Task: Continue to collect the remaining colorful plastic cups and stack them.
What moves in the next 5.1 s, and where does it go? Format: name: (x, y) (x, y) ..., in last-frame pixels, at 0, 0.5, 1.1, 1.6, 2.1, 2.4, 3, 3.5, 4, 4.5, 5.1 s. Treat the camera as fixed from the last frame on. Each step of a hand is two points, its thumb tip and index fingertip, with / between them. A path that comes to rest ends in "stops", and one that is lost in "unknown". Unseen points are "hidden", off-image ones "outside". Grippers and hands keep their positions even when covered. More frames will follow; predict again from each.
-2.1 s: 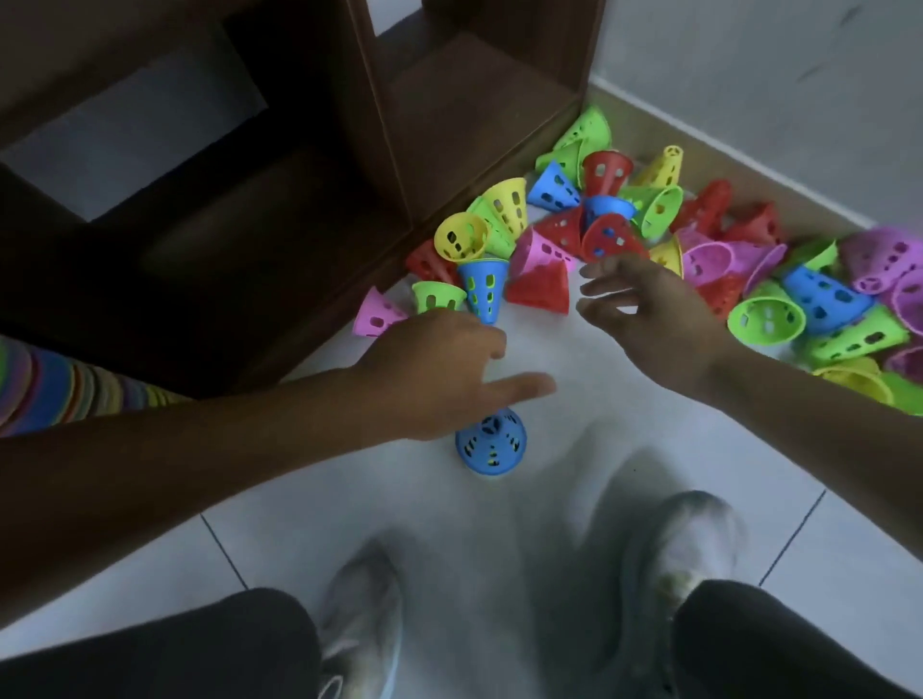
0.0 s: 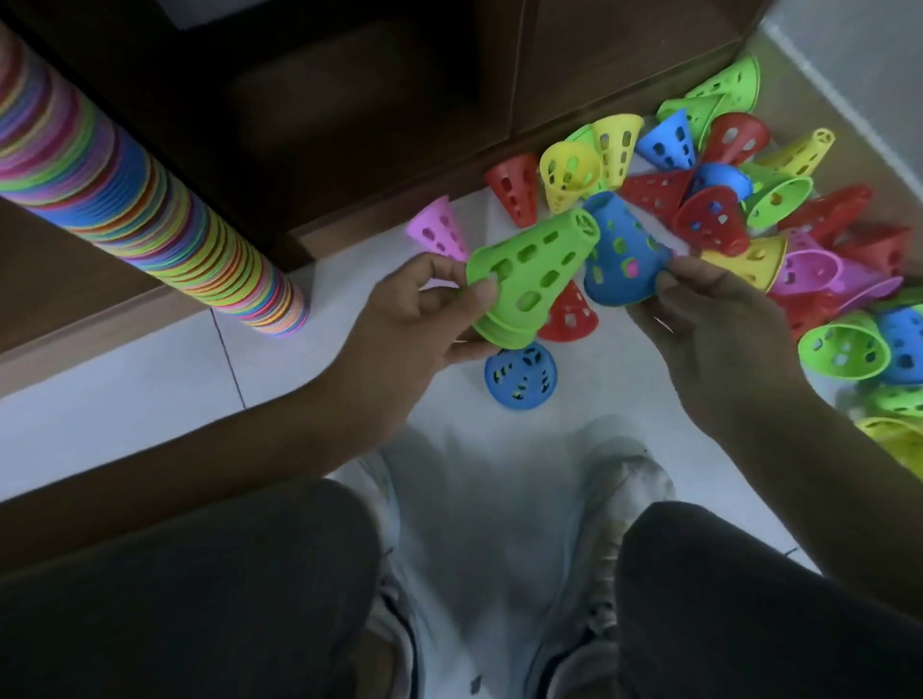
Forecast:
green perforated plastic cup: (531, 275) (545, 343) (530, 373) hidden hidden hidden hidden hidden hidden hidden hidden
blue perforated plastic cup: (622, 252) (640, 273) (561, 313) (526, 367) (522, 371) (522, 371) (522, 371) (522, 371) hidden hidden hidden
pink perforated plastic cup: (437, 229) (437, 229) (437, 229) (437, 229) (437, 229) (465, 202) (467, 199) (511, 215) (533, 361) (522, 379) (522, 379)
pink perforated plastic cup: (630, 241) (630, 241) (630, 241) (630, 241) (630, 241) (630, 241) (609, 257) (629, 274) (652, 278) (569, 265) (453, 228)
red perforated plastic cup: (568, 314) (568, 314) (568, 314) (568, 314) (568, 314) (568, 314) (608, 262) (624, 288) (644, 320) (606, 381) (580, 323)
left hand: (490, 285)/(477, 290) (506, 365)/(484, 330) (498, 393)/(494, 366) (436, 370)/(438, 352) (433, 268)/(432, 228) (439, 255)/(446, 210) (473, 269)/(457, 204) (521, 254)/(510, 223) (545, 378)/(538, 321) (521, 218)/(552, 278) (446, 223)/(461, 211)
right hand: (661, 282)/(668, 264) (673, 327)/(670, 301) (616, 332)/(611, 306) (576, 372)/(573, 352) (592, 292)/(638, 243) (562, 289)/(600, 216) (580, 312)/(619, 241) (583, 316)/(643, 251) (607, 310)/(666, 248) (524, 370)/(581, 246) (517, 315)/(580, 241)

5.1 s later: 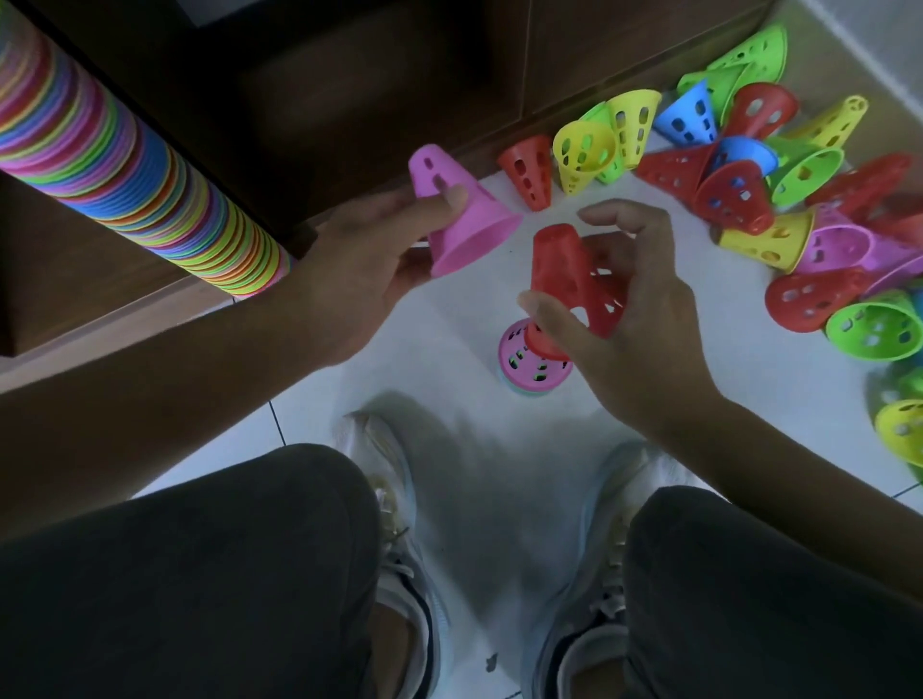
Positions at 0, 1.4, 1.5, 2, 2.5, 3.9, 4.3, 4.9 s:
pink perforated plastic cup: (461, 212) (536, 360) (536, 360) (536, 360) (536, 360) (536, 360) (536, 360) hidden
red perforated plastic cup: (528, 170) (528, 170) (528, 170) (528, 170) (526, 172) (522, 240) (543, 314) (564, 389)
yellow perforated plastic cup: (583, 153) (583, 153) (583, 153) (583, 153) (579, 150) (623, 217) (670, 270) (669, 352)
green perforated plastic cup: (603, 124) (603, 124) (603, 124) (603, 124) (599, 120) (625, 169) (673, 211) (666, 287)
left hand: (453, 205)/(470, 193) (537, 263)/(534, 242) (525, 234)/(526, 214) (512, 195)/(521, 155) (521, 200)/(515, 186) (525, 239)/(518, 221) (553, 287)/(535, 278) (624, 395)/(621, 224)
right hand: (525, 296)/(589, 219) (611, 263)/(622, 222) (608, 246)/(620, 204) (581, 190)/(591, 141) (567, 201)/(582, 145) (596, 257)/(632, 204) (633, 315)/(681, 262) (637, 416)/(691, 352)

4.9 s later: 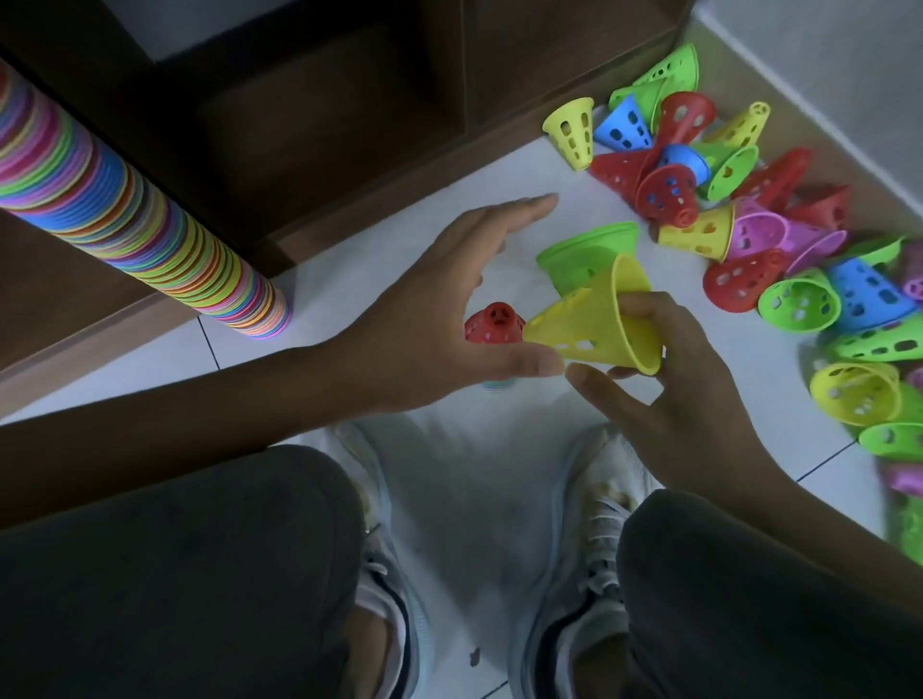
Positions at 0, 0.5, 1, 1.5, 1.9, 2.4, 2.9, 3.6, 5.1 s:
yellow perforated plastic cup: (601, 320) (620, 299) (653, 271) (608, 264) (514, 301) (498, 339) stops
green perforated plastic cup: (587, 257) (538, 285) (507, 301) (496, 339) (497, 363) hidden hidden hidden hidden
yellow perforated plastic cup: (571, 131) (571, 131) (571, 131) (571, 131) (571, 131) (571, 131) (571, 131) (571, 131) (568, 165)
red perforated plastic cup: (620, 172) (620, 172) (620, 172) (620, 172) (620, 172) (620, 172) (620, 172) (620, 172) (696, 155)
red perforated plastic cup: (668, 195) (668, 195) (668, 195) (668, 195) (668, 195) (668, 195) (668, 195) hidden (689, 222)
left hand: (561, 356)/(547, 207) (532, 386)/(545, 277) (469, 320)/(471, 274) (483, 345)/(475, 271) (509, 332)/(509, 251) (504, 330)/(501, 269) (518, 207)/(518, 202) (560, 148)/(561, 114) (556, 182)/(560, 174)
right hand: (576, 377)/(612, 310) (609, 343)/(593, 308) (680, 308)/(637, 303) (658, 293)/(598, 317) (563, 318)/(524, 343) (602, 333)/(580, 338) (623, 253)/(616, 245) (621, 195)/(640, 152) (687, 225)/(678, 162)

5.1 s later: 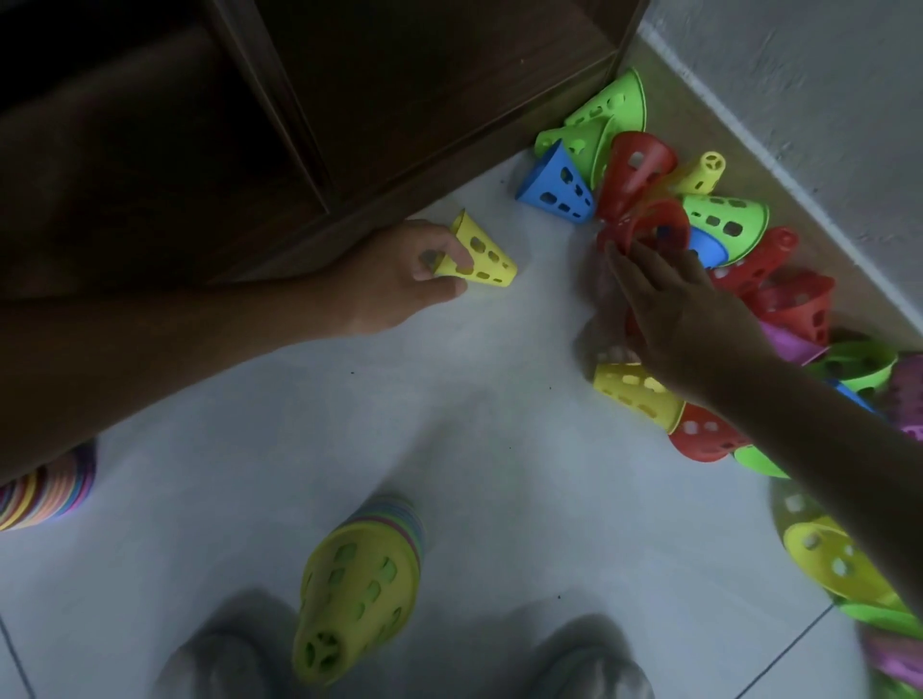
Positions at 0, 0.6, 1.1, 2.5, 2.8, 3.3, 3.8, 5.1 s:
yellow perforated plastic cup: (477, 254) (450, 316) (317, 475) outside outside outside hidden hidden
red perforated plastic cup: (645, 233) (603, 297) (581, 431) outside outside outside outside hidden
red perforated plastic cup: (637, 324) (600, 374) (584, 531) outside outside outside (404, 675) (354, 612)
left hand: (461, 280)/(468, 265) (427, 323)/(427, 314) (303, 546)/(276, 411) outside/(360, 573) (259, 687)/(269, 574) outside/(296, 597) (243, 644)/(255, 586) (519, 396)/(526, 384)
right hand: (635, 326)/(622, 244) (574, 380)/(615, 263) (555, 560)/(617, 350) outside/(442, 660) outside outside/(479, 647) outside/(347, 607) (658, 473)/(675, 429)

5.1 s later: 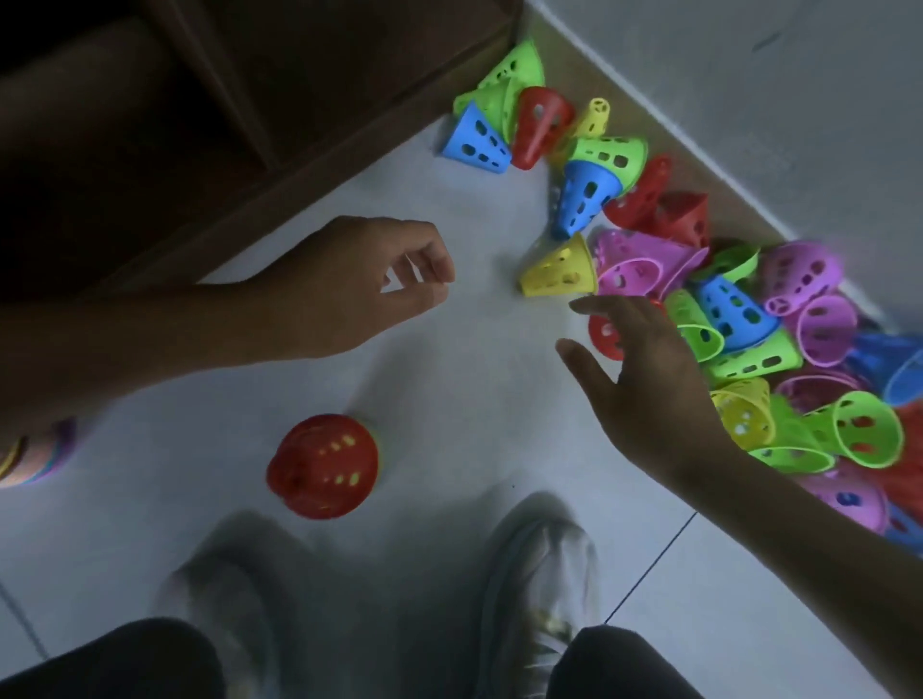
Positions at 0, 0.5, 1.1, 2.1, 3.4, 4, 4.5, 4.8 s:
yellow perforated plastic cup: (562, 270) (562, 270) (567, 281) (452, 266) (266, 563) hidden hidden hidden
pink perforated plastic cup: (627, 267) (627, 267) (609, 265) (564, 281) (403, 417) (203, 435) (75, 457) (153, 498)
pink perforated plastic cup: (675, 261) (675, 261) (660, 256) (611, 272) (383, 316) (366, 324) (313, 308) (426, 319)
red perforated plastic cup: (611, 331) (611, 331) (613, 319) (577, 343) (410, 553) (253, 546) (146, 642) (146, 642)
left hand: (443, 288)/(448, 279) (540, 296)/(562, 249) (554, 310)/(607, 241) (464, 298)/(454, 208) (251, 540)/(270, 416) (130, 466)/(159, 443) (52, 406)/(171, 368) (202, 509)/(183, 415)
right hand: (565, 343)/(577, 310) (623, 338)/(657, 281) (592, 330)/(614, 254) (550, 349)/(573, 282) (368, 550)/(416, 386) (197, 560)/(268, 389) (174, 520)/(198, 411) (439, 374)/(447, 354)

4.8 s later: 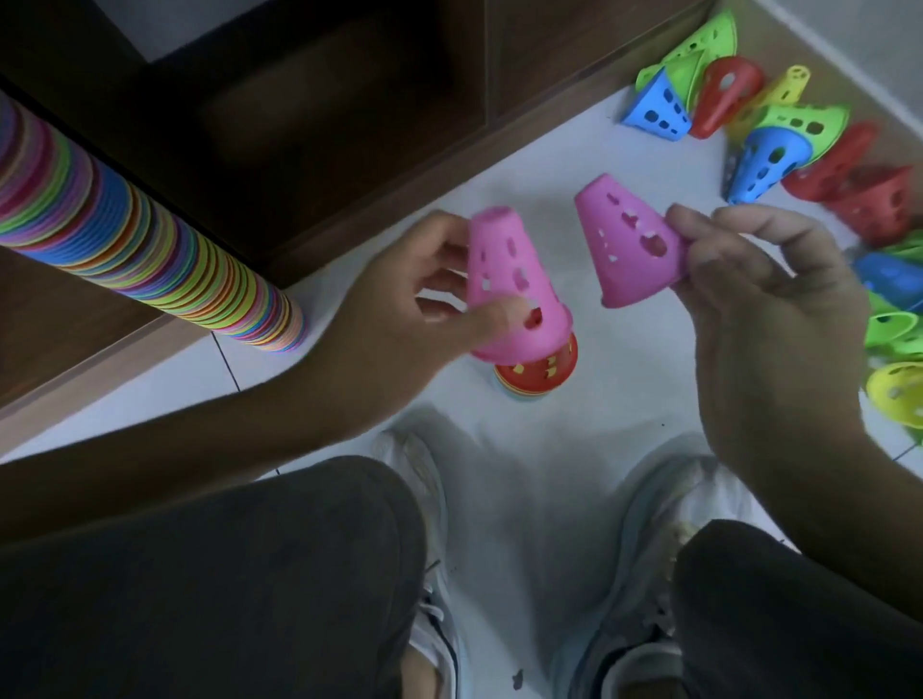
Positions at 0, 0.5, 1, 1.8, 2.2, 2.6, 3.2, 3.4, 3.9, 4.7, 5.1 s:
pink perforated plastic cup: (512, 288) (541, 356) hidden hidden hidden hidden hidden hidden hidden hidden hidden
pink perforated plastic cup: (632, 242) (572, 243) (529, 338) (515, 364) stops
blue perforated plastic cup: (658, 108) (658, 108) (658, 108) (658, 108) (658, 108) (670, 116) (655, 137) (643, 150) (621, 178) (554, 226) (545, 240)
green perforated plastic cup: (674, 76) (674, 76) (674, 76) (674, 76) (674, 76) (683, 90) (669, 108) (659, 115) (646, 142) (579, 184) (574, 191)
blue perforated plastic cup: (766, 161) (766, 161) (766, 161) (766, 161) (766, 161) (761, 164) (749, 174) (738, 186) (736, 200) (652, 301) (644, 354)
green perforated plastic cup: (808, 125) (808, 125) (808, 125) (808, 125) (808, 125) (785, 118) (770, 128) (760, 140) (758, 150) (670, 250) (658, 302)
red perforated plastic cup: (832, 163) (832, 163) (832, 163) (832, 163) (832, 163) (851, 148) (879, 124) (863, 146) (855, 147) (751, 258) (739, 311)
left hand: (526, 311)/(504, 254) (547, 311)/(526, 229) (562, 369)/(553, 285) (654, 126)/(652, 119) (671, 98)/(678, 61) (675, 131)/(720, 64) (657, 155)/(683, 101) (642, 164)/(663, 115) (634, 193)/(635, 149) (581, 246)/(569, 199) (579, 264)/(564, 218)
right hand: (695, 249)/(720, 223) (647, 268)/(653, 216) (672, 289)/(661, 265) (754, 200)/(752, 176) (777, 152)/(817, 103) (743, 155)/(802, 89) (738, 149)/(789, 105) (723, 161)/(776, 119) (715, 184)/(770, 132) (635, 296)/(681, 222) (629, 353)/(663, 274)

